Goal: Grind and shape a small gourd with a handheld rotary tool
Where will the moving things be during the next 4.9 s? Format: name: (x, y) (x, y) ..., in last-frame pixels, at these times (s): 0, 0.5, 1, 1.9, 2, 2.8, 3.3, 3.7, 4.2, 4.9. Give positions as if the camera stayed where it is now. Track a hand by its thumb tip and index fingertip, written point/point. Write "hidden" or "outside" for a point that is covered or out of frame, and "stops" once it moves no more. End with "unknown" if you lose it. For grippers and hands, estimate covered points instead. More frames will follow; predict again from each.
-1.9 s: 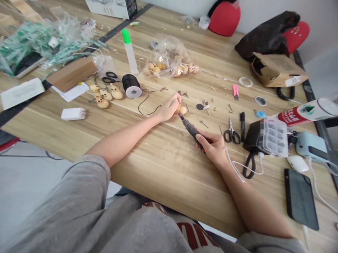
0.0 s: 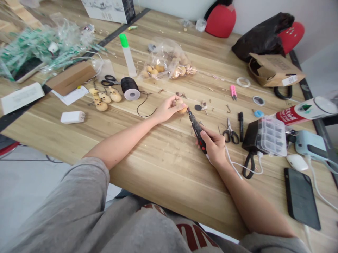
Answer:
small tan gourd: (182, 108) (180, 111) (186, 106) (186, 108) (185, 109) (184, 113) (183, 113) (182, 115) (182, 114) (188, 109)
left hand: (187, 104)/(181, 106) (183, 101)/(178, 109) (186, 107)/(182, 107) (187, 116)/(181, 109) (187, 116)/(180, 110) (183, 120)/(178, 113) (184, 117)/(179, 114) (187, 110)/(181, 117) (186, 107)/(179, 114) (190, 115)/(180, 112)
right hand: (200, 131)/(194, 128) (200, 132)/(195, 126) (202, 131)/(198, 125) (198, 134)/(199, 123) (197, 134)/(197, 125) stops

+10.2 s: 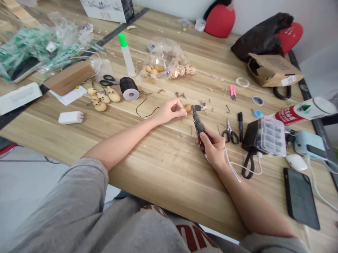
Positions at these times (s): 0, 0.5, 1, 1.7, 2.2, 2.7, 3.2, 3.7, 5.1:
left hand: (189, 115)/(181, 112) (189, 114)/(182, 112) (189, 114)/(181, 112) (187, 115)/(180, 111) (188, 116)/(180, 111) (189, 115)/(180, 111) (188, 117)/(180, 110) (187, 118)/(184, 109) (186, 116)/(189, 110)

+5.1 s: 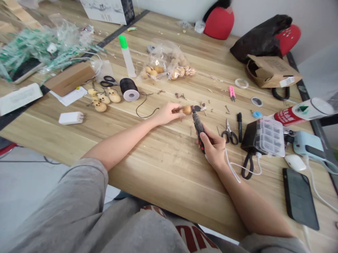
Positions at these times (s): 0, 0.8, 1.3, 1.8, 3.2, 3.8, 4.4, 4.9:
right hand: (201, 133)/(198, 126) (199, 134)/(196, 126) (199, 134)/(195, 126) (199, 134)/(195, 127) (196, 137)/(192, 130) (199, 135)/(195, 127) stops

